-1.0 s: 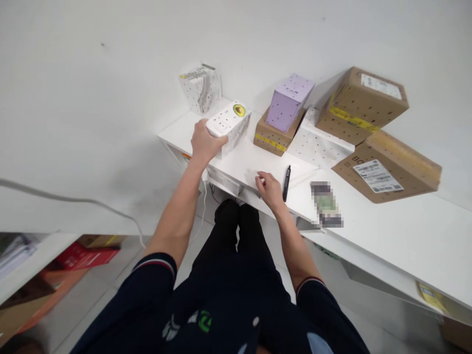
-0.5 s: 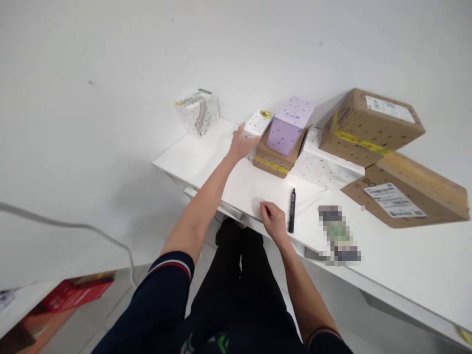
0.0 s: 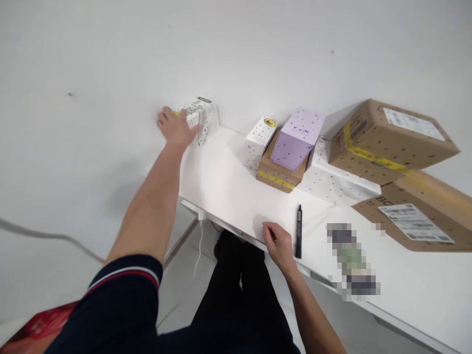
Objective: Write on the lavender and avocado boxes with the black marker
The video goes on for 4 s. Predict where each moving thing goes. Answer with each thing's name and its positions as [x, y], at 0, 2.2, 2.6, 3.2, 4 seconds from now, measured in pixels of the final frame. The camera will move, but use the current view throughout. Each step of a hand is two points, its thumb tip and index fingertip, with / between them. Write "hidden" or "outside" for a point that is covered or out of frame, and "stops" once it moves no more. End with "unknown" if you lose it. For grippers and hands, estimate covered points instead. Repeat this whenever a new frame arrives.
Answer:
white avocado Super Meal box: [199, 120] [247, 231] [250, 223] [252, 238] [259, 217]
left hand: [205, 119]/[187, 111] [228, 265]/[200, 224] [213, 243]/[222, 221] [199, 263]/[219, 230] [242, 251]/[222, 219]
right hand: [266, 227]/[260, 226] [283, 242]/[280, 223] [285, 240]/[281, 221] [286, 247]/[285, 225] [274, 237]/[281, 217]

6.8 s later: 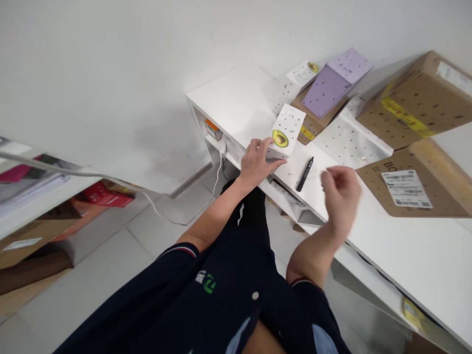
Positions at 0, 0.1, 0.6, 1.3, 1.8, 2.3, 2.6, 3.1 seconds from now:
black marker: [305, 173] [305, 173] [330, 163] [330, 123] [330, 131] [325, 127] [326, 128] [347, 160]
left hand: [286, 162]/[273, 142] [287, 159]/[275, 142] [280, 150]/[279, 141] [276, 152]/[280, 144] stops

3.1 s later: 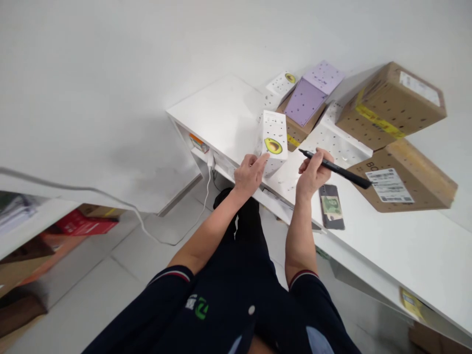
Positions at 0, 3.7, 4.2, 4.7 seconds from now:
black marker: [334, 168] [291, 175] stops
smartphone with banknote in case: [331, 206] [270, 185] [324, 192] [326, 202]
right hand: [317, 153]/[310, 150] [294, 186]/[266, 179] [316, 199]/[330, 191] [317, 194]/[325, 189]

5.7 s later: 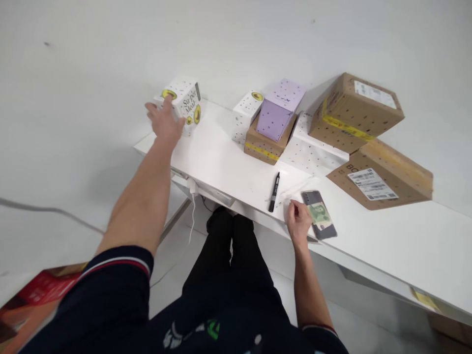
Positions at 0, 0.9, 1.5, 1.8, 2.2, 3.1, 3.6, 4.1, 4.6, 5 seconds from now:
white avocado Super Meal box: [246, 114] [251, 110] [220, 158] [245, 187] [243, 191] [244, 196] [245, 197] [241, 195] [240, 192] [237, 189]
left hand: [193, 115]/[167, 97] [255, 121]/[243, 101] [213, 169]/[190, 145] [237, 198]/[211, 172] [241, 207]/[204, 183] [220, 206]/[215, 203] [224, 205]/[217, 201] [212, 207]/[218, 202] [209, 204]/[219, 202] [207, 203]/[219, 200]

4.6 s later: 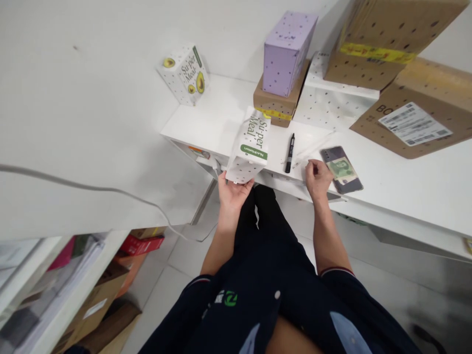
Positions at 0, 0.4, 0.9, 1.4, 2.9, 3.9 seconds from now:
black marker: [290, 153] [290, 153] [290, 153] [289, 153] [267, 108] [274, 104]
left hand: [227, 169]/[235, 167] [225, 168]/[235, 164] [240, 169]/[255, 165] [255, 170]/[246, 150] [278, 167]/[264, 153] [277, 166]/[266, 154]
right hand: [311, 163]/[307, 162] [311, 164]/[307, 162] [310, 164]/[306, 162] [297, 156]/[288, 150] [237, 111]/[247, 120] [247, 100]/[254, 114]

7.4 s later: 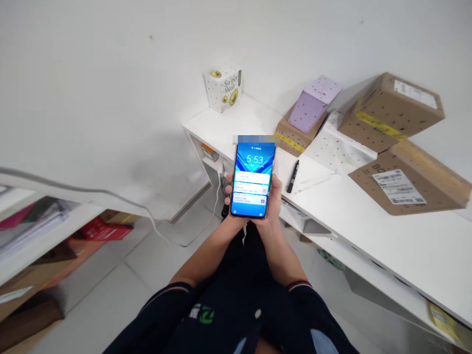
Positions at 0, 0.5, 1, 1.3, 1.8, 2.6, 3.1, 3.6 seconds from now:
white avocado Super Meal box: hidden hidden hidden [271, 160] [254, 143] [204, 101] [211, 94] [211, 94]
smartphone with banknote in case: [252, 178] [251, 179] [293, 180] [351, 189] [333, 201] [340, 206] stops
right hand: [272, 170]/[239, 167] [270, 170]/[238, 166] [311, 179]/[281, 166] [341, 196]/[352, 186] [327, 205]/[337, 197] [306, 191]/[303, 191] [308, 191]/[303, 192] [313, 192]/[307, 193]

